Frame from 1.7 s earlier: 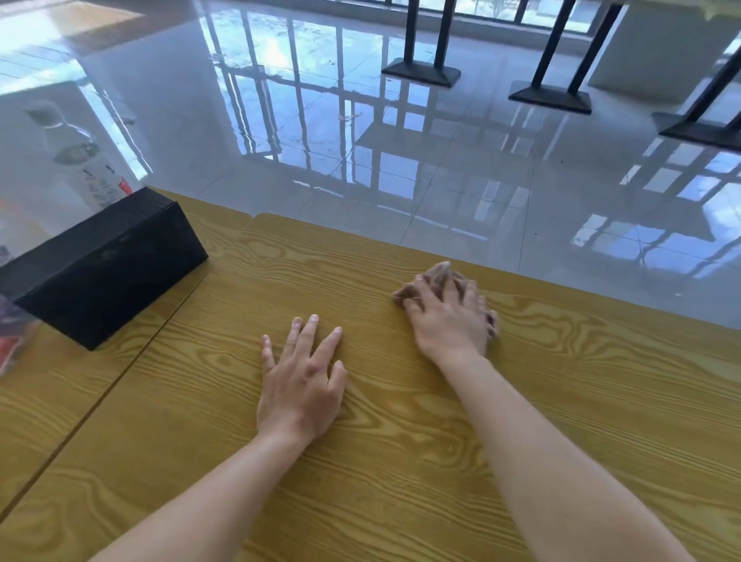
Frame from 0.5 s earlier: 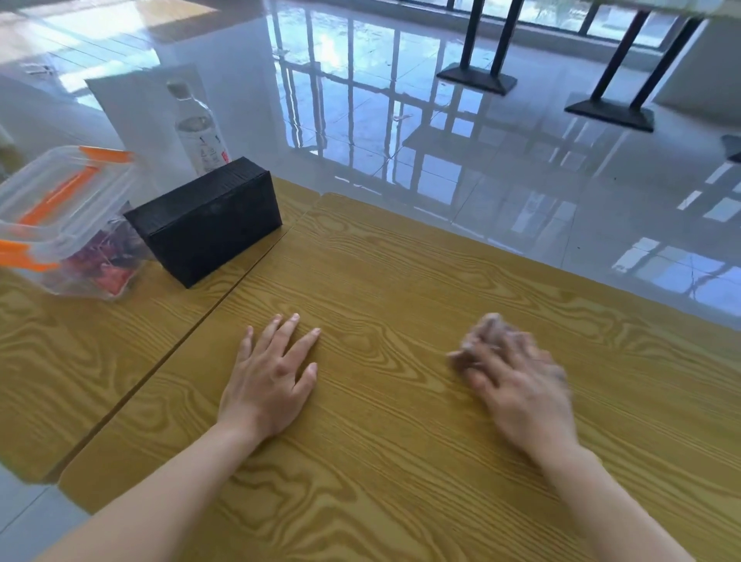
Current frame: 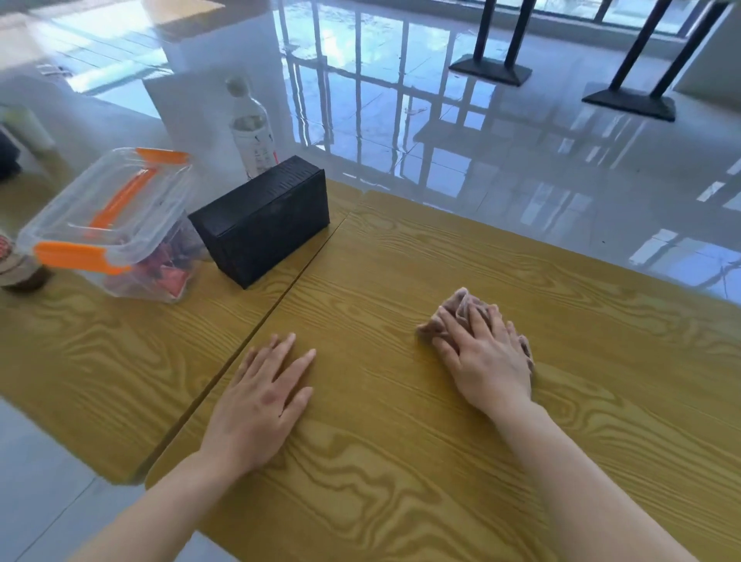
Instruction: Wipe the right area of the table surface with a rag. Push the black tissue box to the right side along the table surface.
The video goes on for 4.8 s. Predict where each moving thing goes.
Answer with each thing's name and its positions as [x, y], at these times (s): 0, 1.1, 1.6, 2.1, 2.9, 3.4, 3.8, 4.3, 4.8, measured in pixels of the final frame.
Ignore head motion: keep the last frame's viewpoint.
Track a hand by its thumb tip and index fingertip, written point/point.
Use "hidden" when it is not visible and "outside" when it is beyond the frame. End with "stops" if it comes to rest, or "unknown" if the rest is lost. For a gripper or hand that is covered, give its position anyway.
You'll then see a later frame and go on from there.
brown rag: [465, 324] [352, 383] [364, 404] [323, 419] [205, 367] [134, 350] [122, 344] [73, 314] [88, 302]
black tissue box: [263, 220] [263, 220] [263, 220] [263, 220] [263, 220] [263, 220] [263, 220] [263, 220] [269, 206]
left hand: [307, 384]/[309, 345] [296, 400]/[294, 348] [357, 425]/[362, 360] [308, 454]/[316, 405] [195, 381]/[208, 347] [114, 371]/[132, 340] [134, 362]/[140, 330] [161, 333]/[166, 295] [223, 237]/[220, 196]
right hand: [438, 334]/[442, 305] [338, 424]/[329, 375] [379, 446]/[382, 373] [350, 455]/[340, 396] [234, 378]/[229, 341] [168, 360]/[162, 326] [154, 354]/[145, 317] [211, 287]/[215, 246] [283, 202]/[278, 167]

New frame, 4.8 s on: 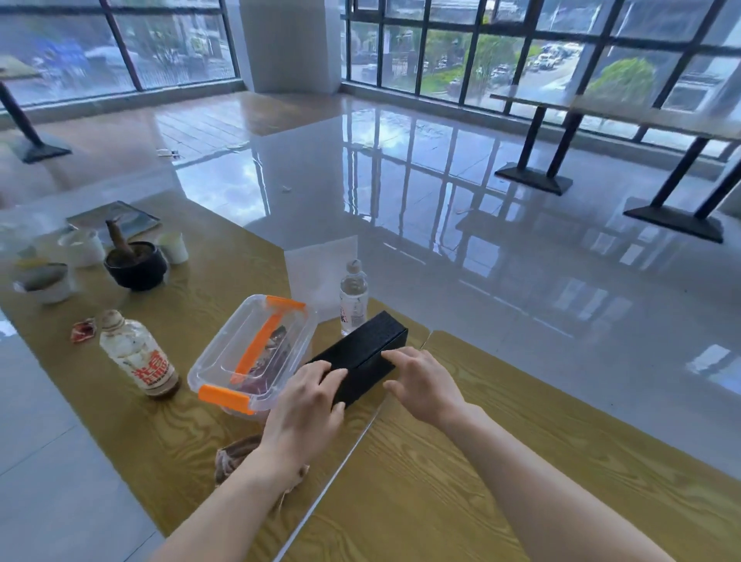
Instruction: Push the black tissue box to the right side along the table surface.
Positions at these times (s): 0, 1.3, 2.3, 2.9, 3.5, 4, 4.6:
black tissue box: [361, 356] [402, 371] outside outside outside outside outside
left hand: [341, 408]/[341, 372] [357, 405]/[383, 356] outside outside outside outside outside
right hand: [386, 380]/[383, 347] [440, 371]/[427, 334] outside outside outside outside outside

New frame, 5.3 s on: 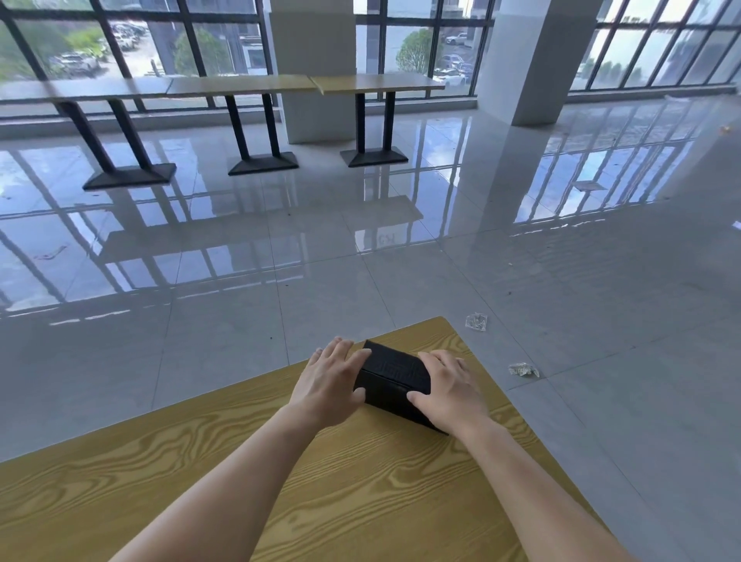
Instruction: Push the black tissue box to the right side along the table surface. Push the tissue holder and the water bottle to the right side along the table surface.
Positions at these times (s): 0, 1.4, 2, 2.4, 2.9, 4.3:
black tissue box: [395, 382] [389, 411] stops
left hand: [363, 384]/[366, 344] outside outside outside outside outside
right hand: [408, 388]/[420, 351] outside outside outside outside outside

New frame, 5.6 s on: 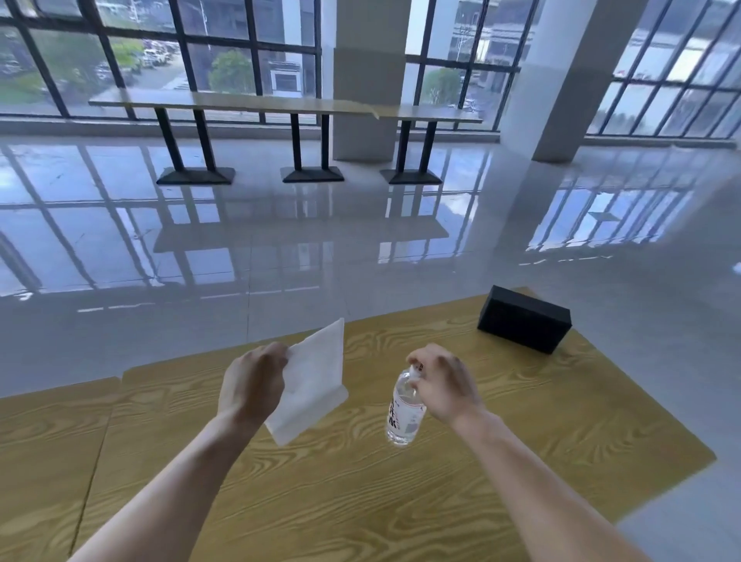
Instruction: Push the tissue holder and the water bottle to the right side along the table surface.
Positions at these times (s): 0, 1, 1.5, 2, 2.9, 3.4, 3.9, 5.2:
white translucent holder stand: [309, 380] [351, 376] [353, 419] [395, 460] [613, 422] [625, 359] [625, 328] [601, 327]
clear water bottle: [406, 408] [436, 406] [437, 408] [439, 393] [439, 393] [439, 393] [439, 393] hidden
left hand: [276, 366]/[281, 366] [322, 362]/[331, 363] [327, 386]/[335, 391] [373, 421]/[384, 428] [602, 382]/[608, 386] [541, 357]/[528, 338] [520, 352]/[494, 337] [519, 353]/[491, 338]
right hand: [411, 381]/[408, 359] [449, 380]/[442, 360] [444, 377]/[439, 354] [446, 437]/[436, 422] [672, 412]/[671, 412] [681, 353]/[686, 353] [671, 320]/[679, 322] [631, 334]/[640, 340]

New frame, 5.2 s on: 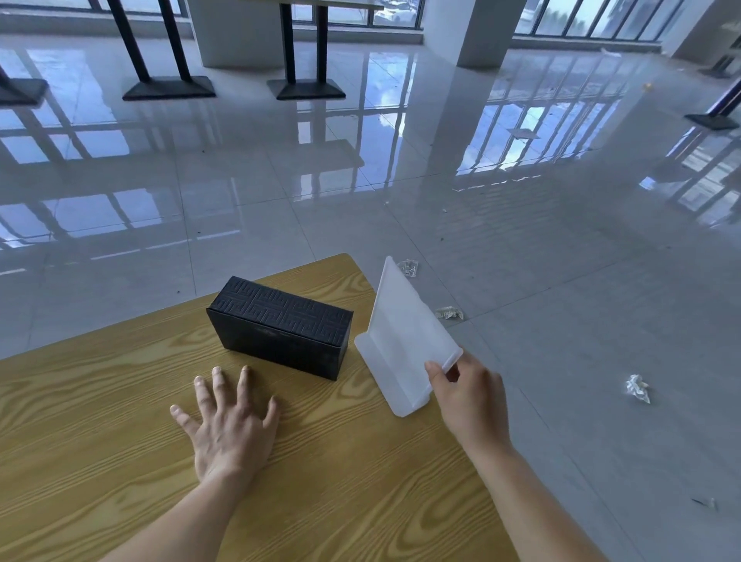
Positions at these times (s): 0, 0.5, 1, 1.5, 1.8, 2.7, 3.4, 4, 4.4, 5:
white translucent holder stand: [403, 338] [389, 315] [369, 283] [356, 262] [351, 256] stops
left hand: [274, 395]/[242, 367] [275, 393]/[242, 366] [274, 394]/[243, 367] [274, 395]/[243, 369] [275, 393]/[244, 368] [275, 395]/[243, 370] [275, 395]/[243, 369] [275, 395]/[243, 368] [272, 394]/[239, 364] [247, 460]/[207, 397]
right hand: [429, 362]/[440, 372] [417, 329]/[429, 347] [392, 295]/[405, 311] [376, 273]/[385, 281] [372, 262]/[380, 269] [365, 259]/[377, 261] [370, 268]/[377, 275] [368, 273]/[379, 270] [401, 310]/[403, 295] [349, 391]/[360, 359]

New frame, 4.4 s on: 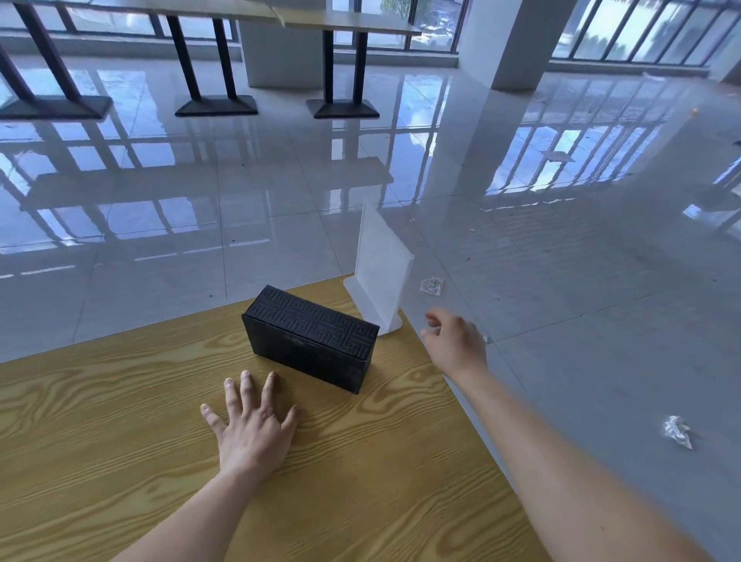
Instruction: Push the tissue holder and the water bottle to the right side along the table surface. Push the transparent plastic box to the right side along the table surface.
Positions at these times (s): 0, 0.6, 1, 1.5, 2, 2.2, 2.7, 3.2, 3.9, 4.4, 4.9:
left hand: [296, 401]/[266, 369] [272, 463]/[240, 397] outside unknown
right hand: [426, 328]/[428, 313] [373, 404]/[385, 373] [164, 556]/[189, 448] unknown

